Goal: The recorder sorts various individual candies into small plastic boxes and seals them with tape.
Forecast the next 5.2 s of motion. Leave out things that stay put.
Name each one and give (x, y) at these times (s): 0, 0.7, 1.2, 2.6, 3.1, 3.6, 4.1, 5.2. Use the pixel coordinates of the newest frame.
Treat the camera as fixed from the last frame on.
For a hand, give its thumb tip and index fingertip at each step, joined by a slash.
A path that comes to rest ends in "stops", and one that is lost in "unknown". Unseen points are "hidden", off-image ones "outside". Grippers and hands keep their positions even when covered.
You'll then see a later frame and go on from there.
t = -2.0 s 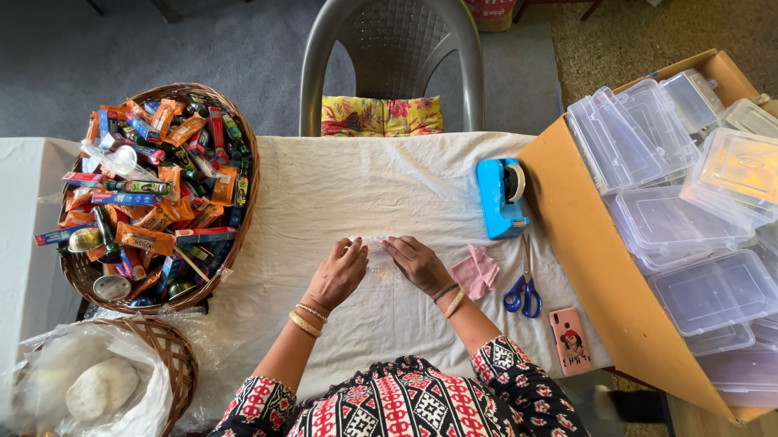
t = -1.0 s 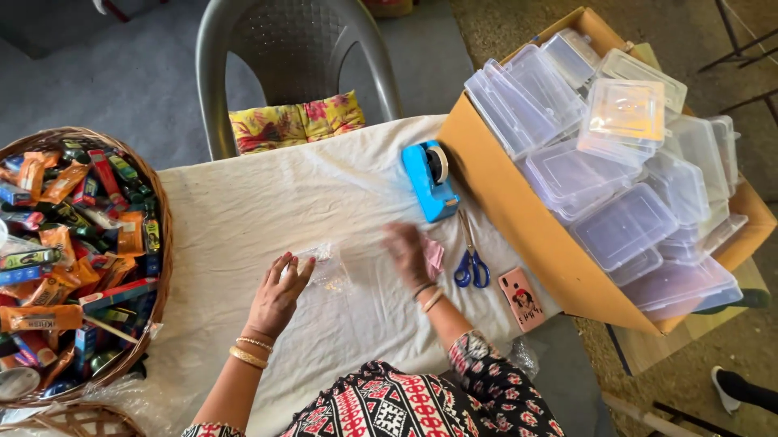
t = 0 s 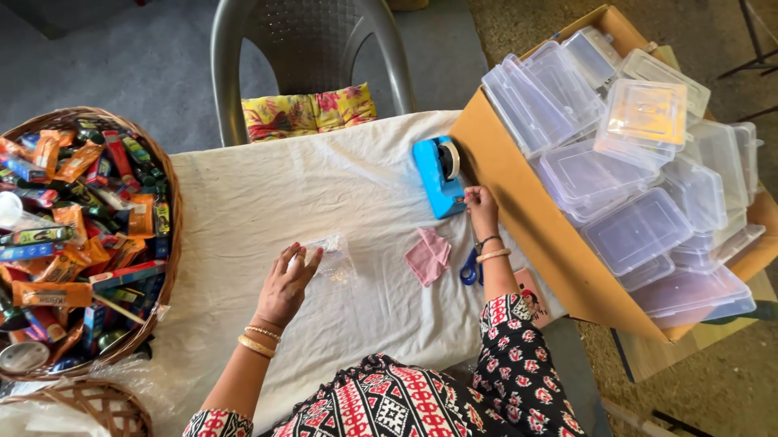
left hand: (296, 275)/(320, 250) (301, 276)/(323, 250) (304, 281)/(317, 255) (309, 277)/(307, 246) (304, 275)/(303, 256) (292, 275)/(303, 261) stops
right hand: (467, 195)/(467, 191) (434, 226)/(435, 226) (323, 253)/(329, 255) (335, 263)/(339, 243) (338, 259)/(336, 244) (338, 261)/(331, 247) (458, 196)/(462, 191) (463, 209)/(468, 208)

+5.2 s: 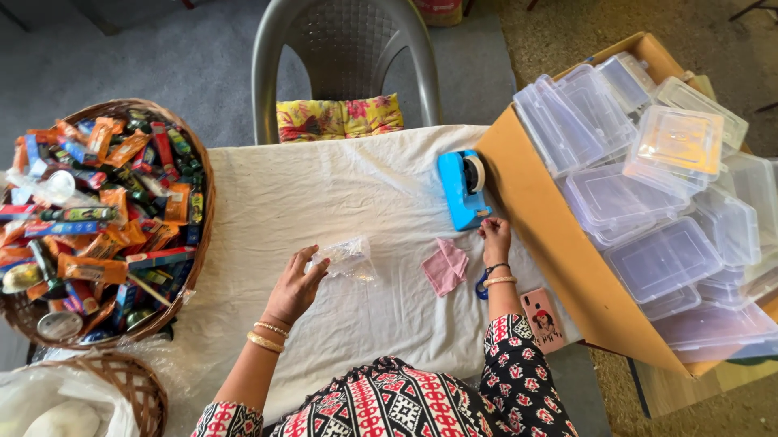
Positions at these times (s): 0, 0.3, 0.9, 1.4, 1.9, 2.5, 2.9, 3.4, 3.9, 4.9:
small clear plastic box in bubble wrap: (348, 259) (345, 264) (330, 265) (330, 263) (333, 262) (349, 258) (346, 248) (339, 233) (351, 234) (351, 235)
left hand: (325, 275)/(327, 262) (325, 275)/(327, 263) (324, 276)/(326, 263) (325, 276)/(327, 263) (327, 275)/(327, 262) (342, 274)/(334, 238) (334, 253)/(319, 217) (319, 259)/(306, 239) (339, 257)/(323, 210) (346, 234)/(336, 222)
right hand: (484, 218)/(489, 218) (464, 233)/(465, 233) (332, 257)/(338, 255) (333, 258)/(340, 255) (336, 262)/(340, 246) (356, 265)/(364, 247) (376, 278)/(377, 283) (364, 246)/(369, 220) (361, 251)/(364, 212) (357, 232)/(360, 219)

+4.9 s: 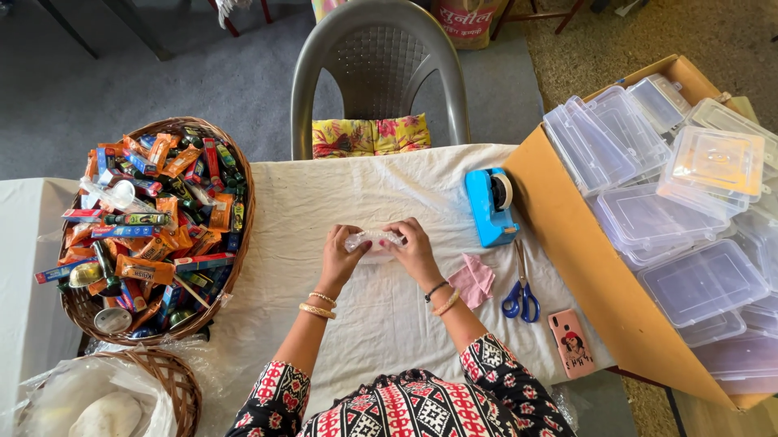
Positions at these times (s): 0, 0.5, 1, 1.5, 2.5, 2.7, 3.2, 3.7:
small clear plastic box in bubble wrap: (374, 245) (369, 241) (372, 237) (363, 238) (356, 245) (359, 243) stops
left hand: (370, 243)/(361, 232) (367, 238)/(356, 227) (367, 236)/(355, 224) (368, 235)/(353, 229) (352, 246)/(333, 233) (353, 245)/(340, 242) (363, 249)/(360, 237) (353, 249)/(353, 246)
right hand: (381, 242)/(384, 229) (381, 234)/(385, 228) (384, 234)/(388, 227) (369, 238)/(375, 229) (366, 242)/(363, 235) (366, 243)/(367, 235) stops

